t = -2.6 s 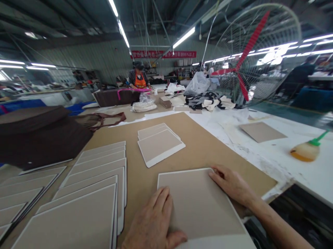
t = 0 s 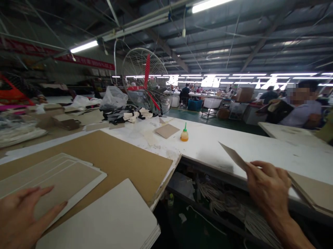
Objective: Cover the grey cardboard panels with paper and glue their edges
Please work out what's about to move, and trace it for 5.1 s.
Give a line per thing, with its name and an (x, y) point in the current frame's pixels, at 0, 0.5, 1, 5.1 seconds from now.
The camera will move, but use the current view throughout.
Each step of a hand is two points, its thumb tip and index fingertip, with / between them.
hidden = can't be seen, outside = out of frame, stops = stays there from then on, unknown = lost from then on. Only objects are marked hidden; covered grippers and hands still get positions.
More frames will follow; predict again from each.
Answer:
grey cardboard panel: (238, 159) (139, 186) (136, 229) (100, 237)
right hand: (251, 170)/(246, 169) (181, 179)/(175, 187) (164, 193)/(169, 181) unknown

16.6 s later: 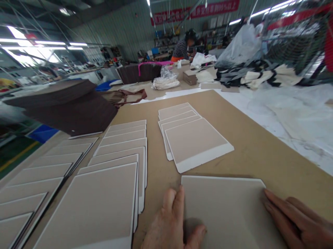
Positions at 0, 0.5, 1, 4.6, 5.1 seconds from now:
grey cardboard panel: (226, 216) (236, 235) (240, 238) (181, 168) (181, 168)
left hand: (192, 227)/(183, 190) outside/(223, 221) outside/(213, 220) outside/(8, 134) outside

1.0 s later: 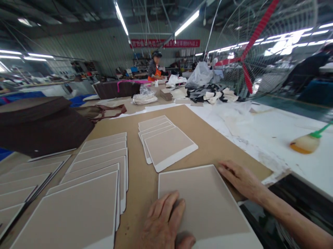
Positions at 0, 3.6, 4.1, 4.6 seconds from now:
grey cardboard panel: (198, 204) (154, 160) stops
left hand: (182, 237)/(184, 203) outside/(2, 148) outside (105, 148)/(104, 142)

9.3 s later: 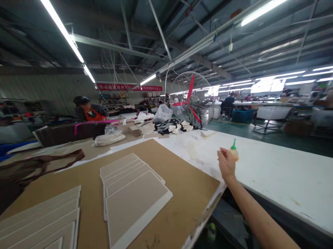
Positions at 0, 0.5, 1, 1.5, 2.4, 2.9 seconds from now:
glue bottle with green nozzle: (234, 154) (233, 153) (176, 156) (115, 202) (130, 187) (152, 171)
right hand: (216, 150)/(217, 150) (230, 152)/(234, 153) (178, 153)/(176, 151) (128, 184)/(121, 192) (134, 190)/(141, 177) (151, 173)/(160, 166)

